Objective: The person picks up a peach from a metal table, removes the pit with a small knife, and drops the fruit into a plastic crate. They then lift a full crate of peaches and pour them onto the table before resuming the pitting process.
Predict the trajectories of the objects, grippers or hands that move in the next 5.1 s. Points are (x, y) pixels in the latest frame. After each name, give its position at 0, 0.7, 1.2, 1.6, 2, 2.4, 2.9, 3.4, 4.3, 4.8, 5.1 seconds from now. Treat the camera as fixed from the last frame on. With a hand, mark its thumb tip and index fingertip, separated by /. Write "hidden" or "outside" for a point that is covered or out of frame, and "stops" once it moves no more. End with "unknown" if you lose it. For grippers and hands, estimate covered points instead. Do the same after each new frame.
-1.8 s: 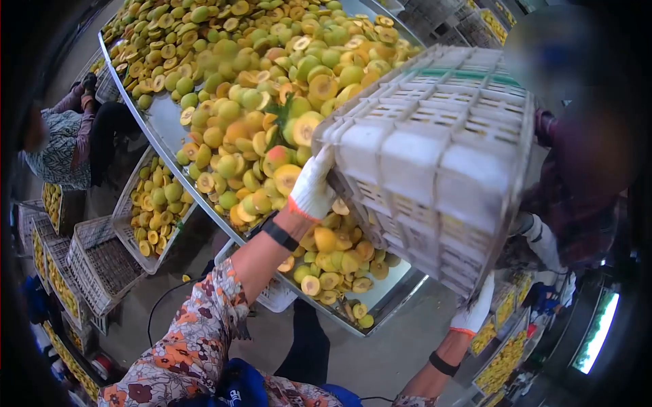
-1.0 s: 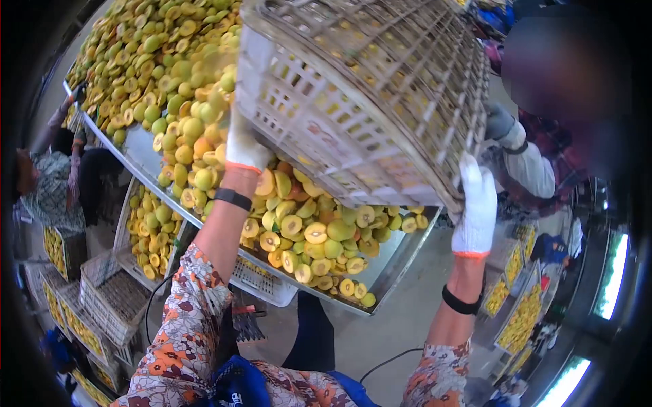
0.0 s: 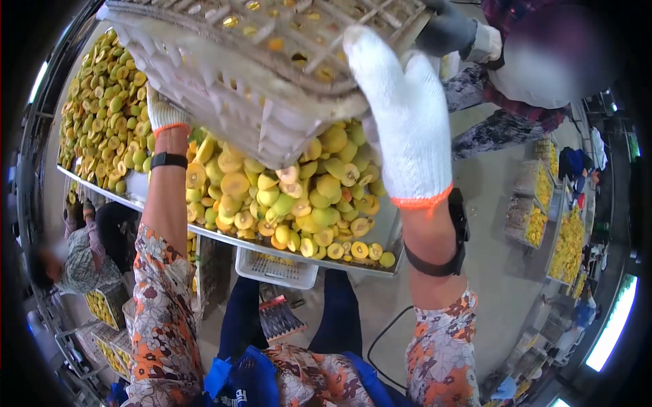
white slatted crate with green stripe: (270, 56) (254, 39) (313, 22) (500, 75) (544, 126) hidden hidden hidden hidden hidden hidden
small wooden-handled pitting knife: hidden hidden hidden hidden hidden hidden (359, 256) (357, 255) (372, 280) (327, 303) (302, 303)
small yellow peach half: hidden hidden hidden hidden hidden hidden hidden hidden hidden (321, 298) (295, 295)
left hand: (150, 80)/(164, 66) (117, 35)/(140, 19) (130, 29)/(157, 11) (279, 4)/(305, 1) (365, 142)/(364, 113) (295, 266)/(297, 255) (310, 254)/(317, 240) (305, 262)/(313, 246) (320, 275)/(330, 272) (324, 300)/(335, 293) (299, 298)/(303, 294)
right hand: (356, 44)/(368, 80) outside/(390, 28) (465, 91)/(450, 100) (462, 190)/(458, 178) (405, 250)/(402, 247) (360, 265)/(360, 261) (366, 257)/(368, 253) (363, 257)/(364, 250) (380, 282)/(377, 277) (332, 303)/(323, 301) (308, 302)/(299, 304)

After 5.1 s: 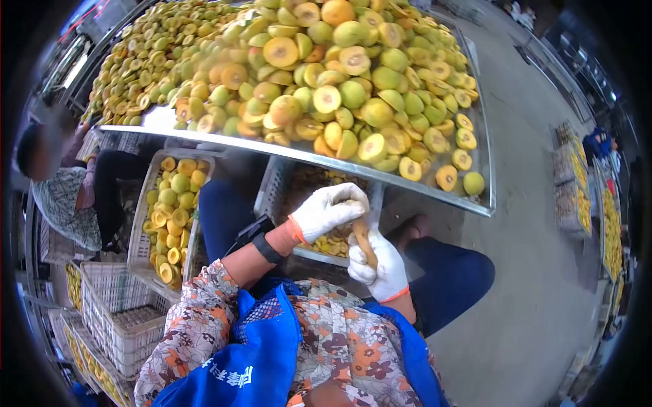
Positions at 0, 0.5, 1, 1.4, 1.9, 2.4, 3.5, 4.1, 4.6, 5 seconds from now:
small wooden-handled pitting knife: (363, 238) (357, 224) (351, 196) (332, 186) (323, 196) (338, 194) (346, 203) (343, 202) (338, 210) (334, 219)
large yellow peach half: (285, 110) (285, 110) (284, 112) (309, 167) (307, 179) (309, 174) (320, 175) (326, 183) (325, 185) (326, 191)
left hand: (362, 209)/(366, 211) (312, 170)/(298, 162) (265, 95)/(281, 93) (286, 141)/(310, 141) (296, 165)/(305, 156) (287, 182)/(301, 144) (305, 166)/(313, 144) (329, 190)/(330, 161) (329, 180)/(336, 171) (327, 182)/(339, 183)
right hand: (374, 233)/(356, 241) (366, 225)/(357, 228) (351, 213)/(354, 204) (322, 202)/(339, 176) (317, 218)/(334, 192) (328, 212)/(345, 187) (332, 217)/(354, 193) (336, 219)/(346, 198) (330, 229)/(341, 210) (330, 230)/(341, 212)

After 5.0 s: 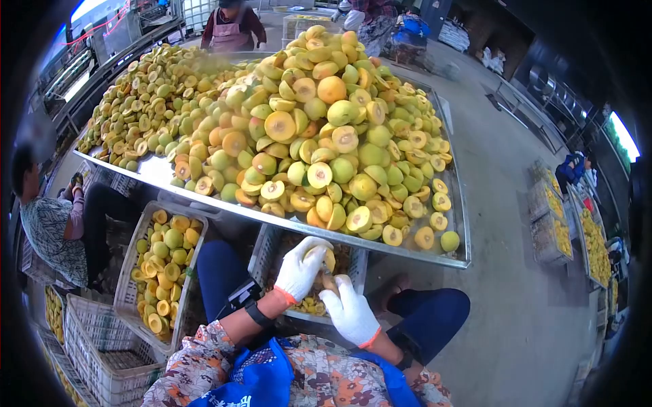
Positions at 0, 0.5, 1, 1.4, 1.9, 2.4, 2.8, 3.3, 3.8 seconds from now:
small wooden-handled pitting knife: (329, 283) (321, 281) (317, 284) (319, 263) (311, 279) (311, 282) (306, 267) (297, 263) (287, 268)
large yellow peach half: (320, 258) (318, 259) (320, 263) (281, 240) (185, 217) hidden hidden hidden hidden
orange peach half: hidden hidden hidden hidden hidden hidden (226, 190) (239, 215) (264, 251)
left hand: (323, 252)/(333, 252) (314, 253)/(320, 244) (316, 253)/(333, 254) (270, 225)/(286, 222) (190, 219)/(186, 209) (237, 193)/(233, 188) (236, 196)/(220, 181) (247, 231)/(234, 195) (261, 252)/(275, 240)
right hand: (326, 292)/(335, 277) (325, 293)/(322, 289) (327, 291)/(316, 293) (311, 279)/(324, 264) (310, 288)/(319, 275) (314, 291)/(317, 280) (307, 279)/(314, 269) (299, 276)/(301, 264) (290, 281)/(293, 270)

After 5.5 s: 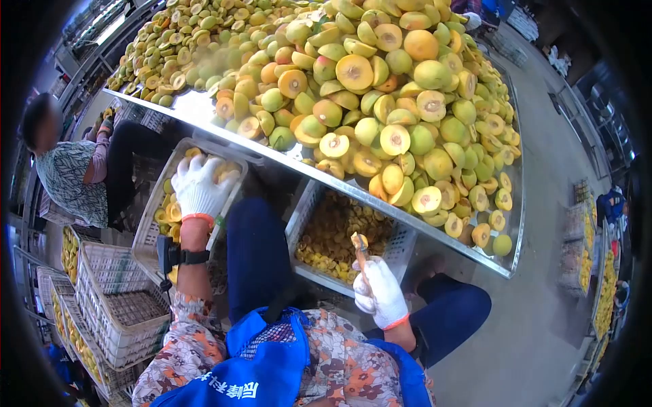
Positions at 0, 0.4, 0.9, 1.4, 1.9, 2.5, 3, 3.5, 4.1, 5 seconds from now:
small wooden-handled pitting knife: (361, 256) (360, 255) (370, 245) (367, 245) (363, 251) (359, 248) (361, 251) (367, 252) (369, 261) (360, 268)
pale yellow peach half: (334, 144) (335, 144) (331, 159) (346, 223) (344, 227) (355, 226) (358, 226) (363, 233) (372, 234) (361, 235)
left hand: (234, 172)/(227, 161) (334, 152)/(338, 128) (340, 168)/(327, 151) (342, 205)/(351, 203) (339, 208)/(348, 208) (348, 214)/(356, 215) (353, 215)/(360, 217) (357, 213)/(365, 215) (371, 224)/(372, 225) (366, 224)/(367, 225)
right hand: (368, 263)/(358, 266) (363, 264)/(359, 263) (368, 264)/(369, 254) (360, 264)/(370, 248) (357, 272)/(361, 258) (352, 279)/(354, 262) (356, 281)/(357, 265) (359, 281)/(364, 266) (360, 283)/(359, 270) (368, 267)/(363, 280)

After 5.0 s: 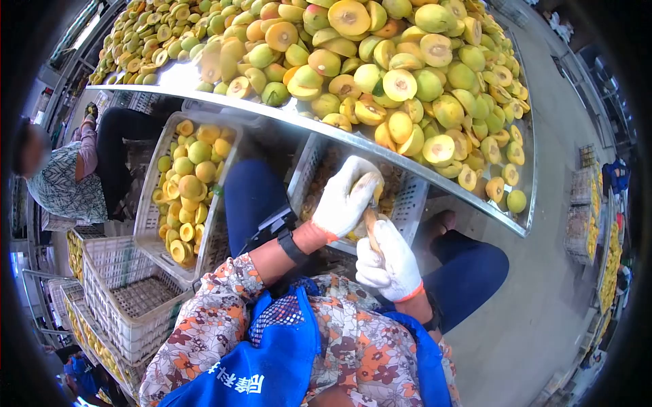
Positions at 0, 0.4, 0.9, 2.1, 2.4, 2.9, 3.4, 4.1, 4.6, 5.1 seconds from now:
small wooden-handled pitting knife: (372, 226) (359, 230) (352, 217) (373, 211) (372, 211) (375, 212) (374, 211) (376, 215) (373, 234) (360, 234)
pale yellow peach half: (371, 189) (360, 207) hidden hidden hidden hidden hidden hidden hidden hidden
yellow peach half: (337, 122) (337, 122) (337, 122) (364, 188) (366, 193) (368, 193) (372, 186) (368, 184) (361, 193) (344, 213)
left hand: (375, 176)/(377, 177) (366, 189)/(372, 197) (280, 118)/(269, 105) (355, 177)/(371, 175) (354, 172)/(372, 180) (355, 177)/(370, 176) (367, 174)/(374, 182) (375, 181)/(379, 181) (372, 186)/(374, 189) (361, 191)/(372, 201)
right hand: (381, 224)/(376, 239) (375, 222)/(347, 234) (357, 238)/(353, 234) (369, 241)/(370, 223) (370, 248)/(369, 226) (371, 244)/(372, 227) (368, 245)/(369, 227) (376, 226)/(369, 222) (384, 223)/(373, 243) (378, 223)/(342, 236)

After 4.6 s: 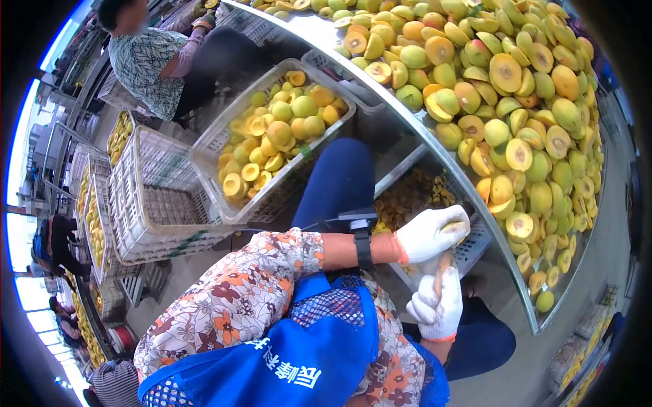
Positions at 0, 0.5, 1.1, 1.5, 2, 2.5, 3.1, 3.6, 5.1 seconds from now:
small wooden-handled pitting knife: (443, 270) (440, 265) (444, 244) (414, 200) (414, 207) hidden hidden (356, 136) (319, 121)
yellow peach half: (454, 230) (444, 241) hidden hidden hidden hidden hidden hidden hidden
pitted yellow peach half: hidden hidden hidden (264, 248) (264, 248) (270, 247) (263, 220) hidden hidden
left hand: (466, 230)/(463, 232) (467, 231)/(466, 243) (332, 110)/(328, 102) (279, 136)/(278, 126) (252, 141)/(249, 132) (276, 254)/(275, 242) (267, 223)/(264, 209) (326, 113)/(326, 98) (245, 97)/(240, 99)
right hand: (457, 265)/(439, 277) (457, 263)/(427, 260) (454, 247)/(435, 244) (415, 208)/(412, 212) (408, 216)/(413, 220) (411, 220)/(416, 214) (390, 190)/(399, 193) (348, 146)/(357, 143) (310, 131)/(315, 134)

